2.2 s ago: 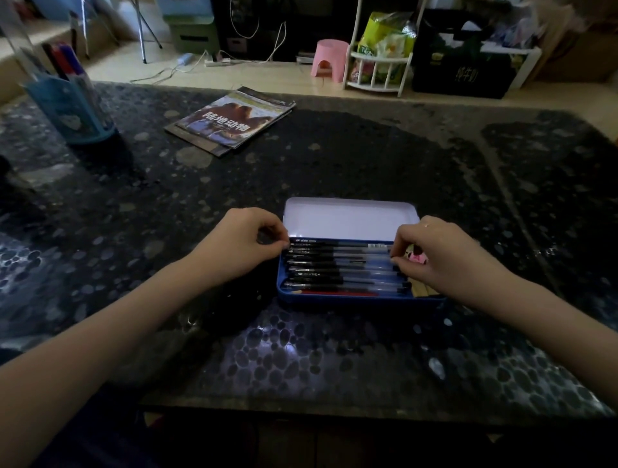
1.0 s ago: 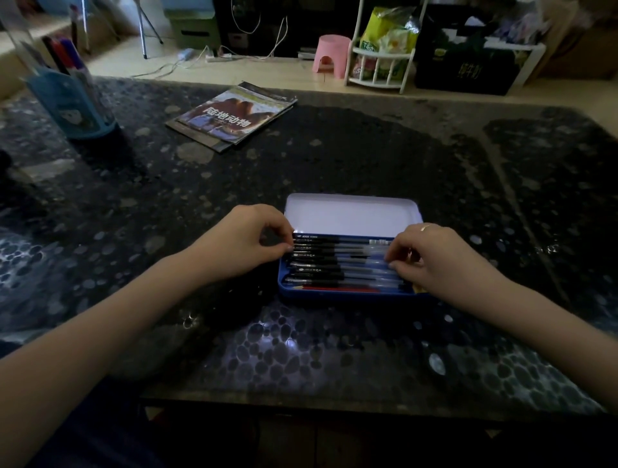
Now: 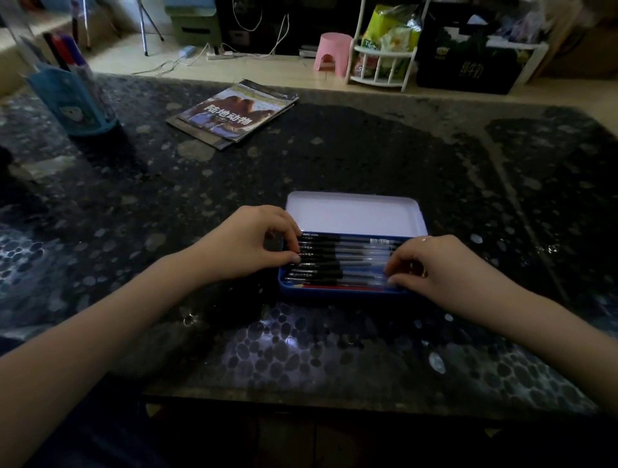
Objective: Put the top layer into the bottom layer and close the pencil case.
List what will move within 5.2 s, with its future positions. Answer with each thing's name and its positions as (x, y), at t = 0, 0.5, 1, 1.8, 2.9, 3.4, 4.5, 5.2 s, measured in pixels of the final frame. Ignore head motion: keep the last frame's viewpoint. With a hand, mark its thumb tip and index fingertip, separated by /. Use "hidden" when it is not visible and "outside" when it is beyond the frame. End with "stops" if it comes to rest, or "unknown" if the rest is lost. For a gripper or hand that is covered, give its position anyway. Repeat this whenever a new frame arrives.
left hand: (298, 259)/(300, 255) (299, 259)/(301, 255) (301, 276)/(309, 255) (297, 272)/(301, 268) (298, 273)/(307, 256) (293, 276)/(296, 268) (286, 266)/(297, 253) (283, 264)/(291, 262)
right hand: (384, 278)/(383, 272) (380, 276)/(387, 266) (373, 282)/(380, 281) (380, 266)/(379, 264) (364, 277)/(360, 267) (355, 298)/(348, 284) (372, 273)/(368, 267) (365, 273)/(365, 276)

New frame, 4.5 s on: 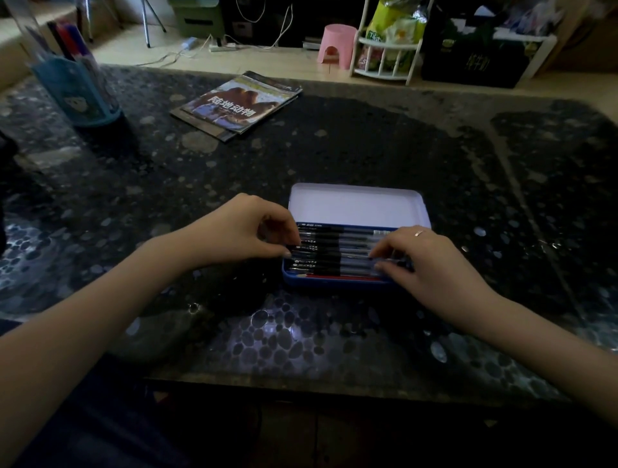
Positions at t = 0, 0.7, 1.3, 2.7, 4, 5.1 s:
left hand: (290, 256)/(301, 243) (287, 254)/(295, 252) (298, 267)/(304, 255) (298, 269)/(297, 265) (287, 172)/(310, 192) (341, 287)/(349, 216)
right hand: (375, 264)/(371, 258) (369, 263)/(368, 267) (366, 270)/(359, 266) (382, 289)/(383, 284) (437, 179)/(408, 213) (365, 298)/(359, 217)

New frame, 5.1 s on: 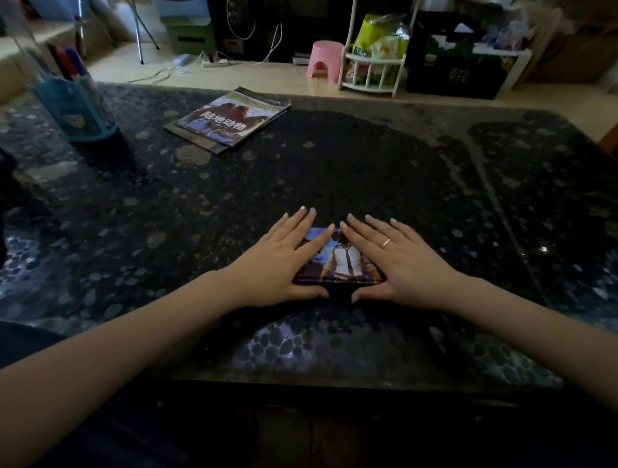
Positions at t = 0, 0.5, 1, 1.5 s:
blue tin pencil case with illustrated lid: (345, 258) (313, 236) (162, 181) (147, 150)
left hand: (328, 287)/(334, 221) (297, 265)/(300, 204) (157, 208)/(141, 161) (138, 175)/(127, 135)
right hand: (350, 296)/(343, 221) (326, 262)/(304, 220) (180, 192)/(154, 169) (162, 161)/(139, 136)

